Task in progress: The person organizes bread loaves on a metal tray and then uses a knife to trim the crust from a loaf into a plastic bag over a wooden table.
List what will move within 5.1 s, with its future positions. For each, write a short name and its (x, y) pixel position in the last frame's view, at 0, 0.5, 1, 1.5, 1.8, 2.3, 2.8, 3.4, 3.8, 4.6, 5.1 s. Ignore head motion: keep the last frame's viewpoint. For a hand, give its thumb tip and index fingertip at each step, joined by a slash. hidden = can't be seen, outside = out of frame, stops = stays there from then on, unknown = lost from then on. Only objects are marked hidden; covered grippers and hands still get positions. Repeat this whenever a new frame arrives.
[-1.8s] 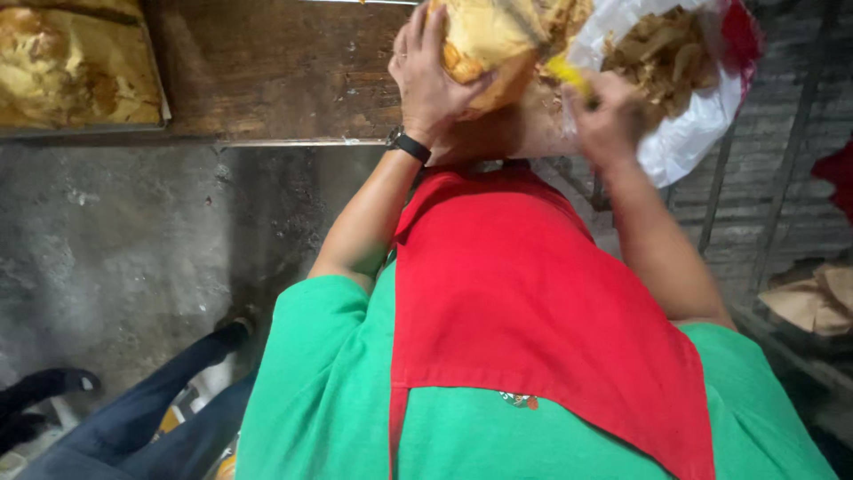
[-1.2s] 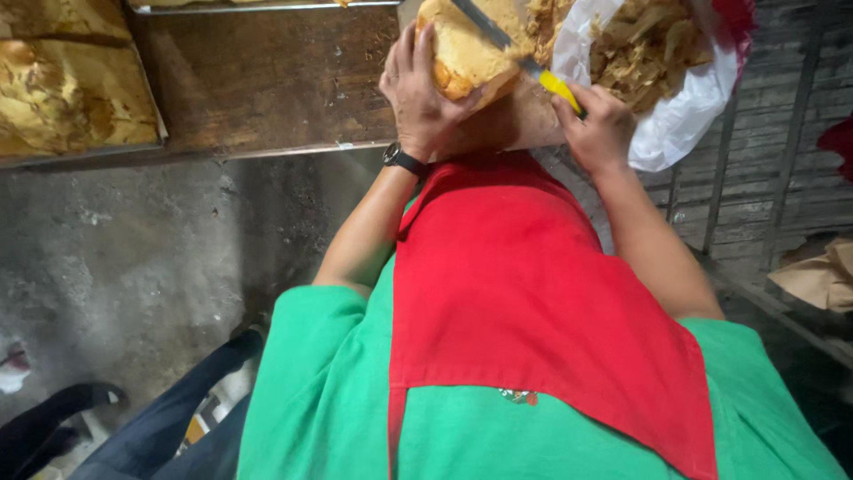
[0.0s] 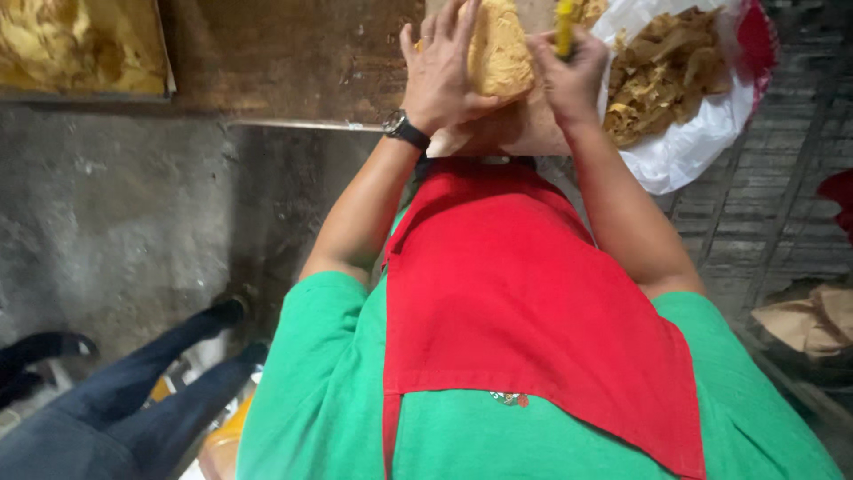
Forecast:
knife with yellow and green handle: (565, 19) (558, 32) (548, 37) stops
golden bread loaf: (490, 51) (410, 82) (399, 92) (394, 98) (392, 99) (398, 99) (399, 98) (401, 98) (402, 96) (409, 92) (410, 90)
left hand: (493, 105)/outside (402, 147)/(340, 65) (396, 153)/(331, 76) (392, 158)/(327, 78) (395, 158)/(328, 78) (396, 158)/(329, 78) (396, 156)/(332, 79) (397, 154)/(331, 79) (401, 153)/(338, 78) (405, 153)/(344, 74) (406, 149)/(345, 72)
right hand: (536, 34)/(543, 40) (560, 70)/(574, 43) (444, 89)/(445, 73) (441, 93)/(440, 83) (437, 96)/(442, 91) (452, 91)/(453, 82) (448, 79)/(447, 74) (457, 81)/(456, 75) (447, 94)/(445, 86) (454, 87)/(456, 82) (468, 120)/(463, 113)

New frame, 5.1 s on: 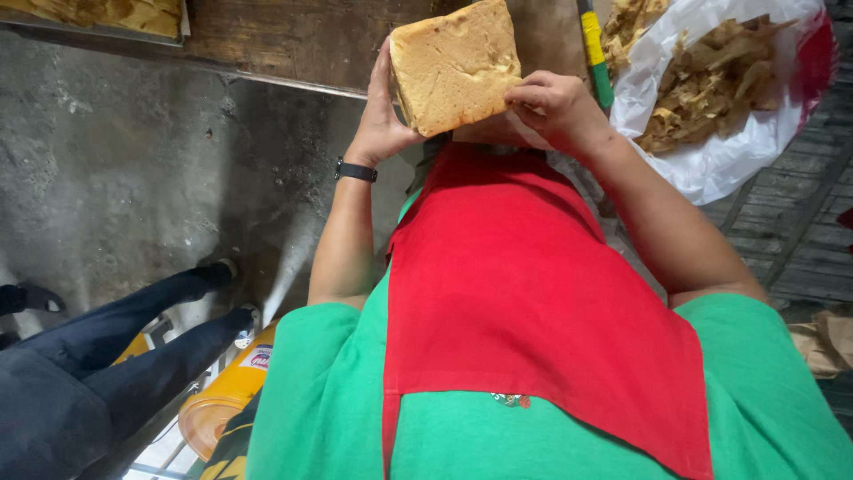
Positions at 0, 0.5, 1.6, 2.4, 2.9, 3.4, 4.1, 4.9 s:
golden bread loaf: (454, 67) (454, 66) (411, 49) outside outside outside hidden hidden
left hand: (440, 130)/(387, 38) (441, 131)/(388, 37) (391, 116)/(381, 49) outside (356, 70)/(316, 44) (374, 20)/outside outside outside
right hand: (516, 108)/(512, 99) (604, 88)/(605, 81) (481, 116)/(473, 40) outside outside outside outside outside

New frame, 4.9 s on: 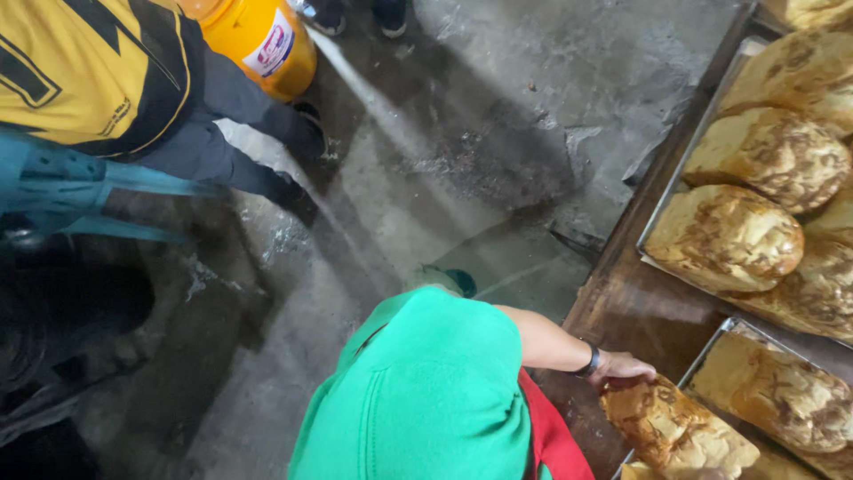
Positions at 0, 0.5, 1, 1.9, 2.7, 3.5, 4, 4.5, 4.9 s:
golden bread loaf: (676, 429) outside outside outside outside outside outside outside outside
left hand: (671, 379)/(659, 385) (634, 431)/(628, 435) (599, 443)/(593, 446) outside outside outside outside outside outside
right hand: (740, 418)/(769, 427) (691, 459)/(721, 468) outside outside outside outside outside outside outside

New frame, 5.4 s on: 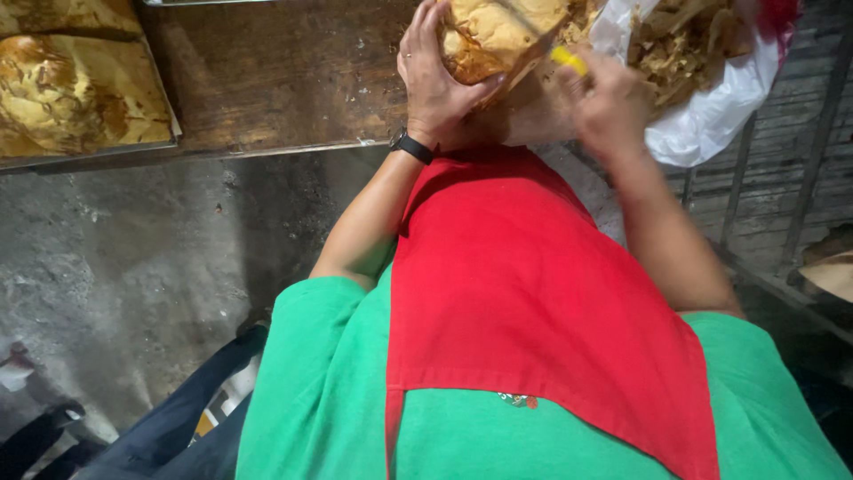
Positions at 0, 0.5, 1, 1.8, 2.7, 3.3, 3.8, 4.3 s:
knife with yellow and green handle: (549, 44) (578, 84) (587, 70) (669, 31) (611, 48) (576, 58) (597, 61) (621, 77)
golden bread loaf: (498, 37) (503, 44) (495, 46) (488, 55) (481, 51) (486, 57) stops
left hand: (499, 75)/(441, 4) (505, 84)/(449, 14) (505, 89)/(448, 21) (473, 117)/(411, 36) (416, 54)/(436, 87) (460, 22)/outside (460, 31)/(451, 3) (474, 102)/(441, 5)
right hand: (562, 70)/(578, 49) (608, 121)/(628, 102) (607, 108)/(622, 91) (634, 35)/(655, 23) (574, 0)/outside (603, 91)/(618, 71) (617, 93)/(628, 76) (638, 131)/(642, 123)

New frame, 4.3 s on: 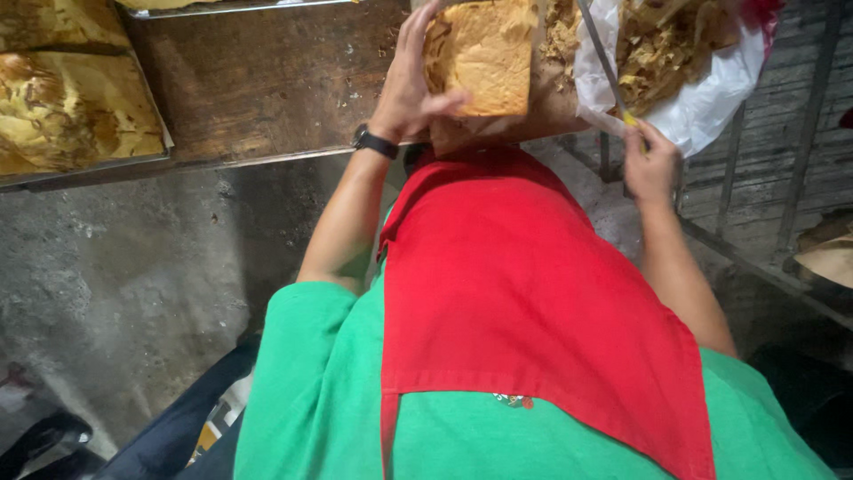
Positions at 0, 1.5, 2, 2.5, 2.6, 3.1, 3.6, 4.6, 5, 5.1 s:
knife with yellow and green handle: (610, 73) hidden (591, 69) (613, 87) (612, 82) (615, 85) (592, 31) (540, 11) outside outside
golden bread loaf: (480, 59) (500, 50) (508, 33) (513, 30) (513, 28) (531, 26) (538, 21) (424, 82) (298, 62) (218, 33)
left hand: (466, 103)/(430, 9) (493, 90)/(429, 4) (500, 58)/outside (505, 68)/outside (504, 70)/outside (512, 75)/outside (522, 94)/outside (439, 150)/(355, 94) (354, 145)/(284, 70) (324, 132)/(251, 50)
right hand: (629, 126)/(633, 118) outside (612, 108)/(628, 87) (638, 127)/(653, 110) (641, 133)/(656, 116) (638, 127)/(646, 112) (559, 55)/(572, 39) (536, 82)/(521, 46) (428, 111)/(406, 26) (370, 99)/outside

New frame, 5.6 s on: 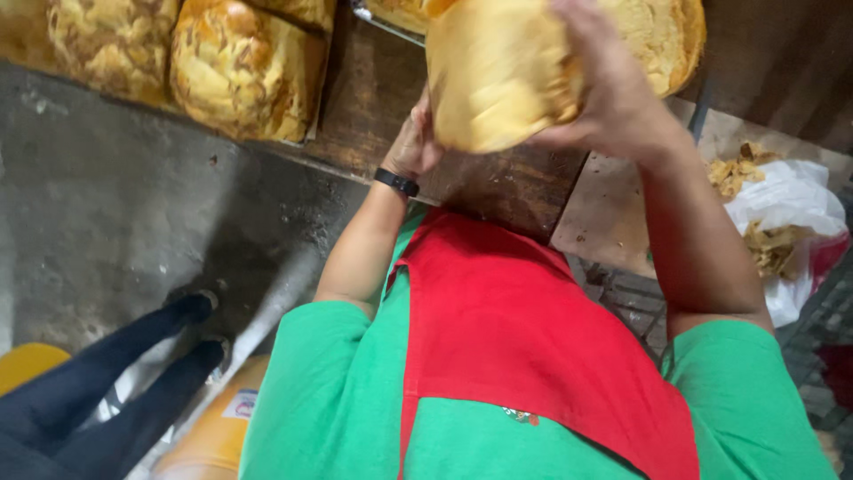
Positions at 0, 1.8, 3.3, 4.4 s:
knife with yellow and green handle: (698, 120) (698, 120) (698, 120) (714, 197)
golden bread loaf: (504, 72) (534, 3) outside hidden
golden bread loaf: hidden hidden (815, 105) (664, 217)
left hand: (412, 114)/(444, 71) (468, 42)/(466, 31) (776, 90)/(775, 61) (635, 216)/(642, 185)
right hand: (525, 136)/(554, 11) (550, 55)/outside unknown

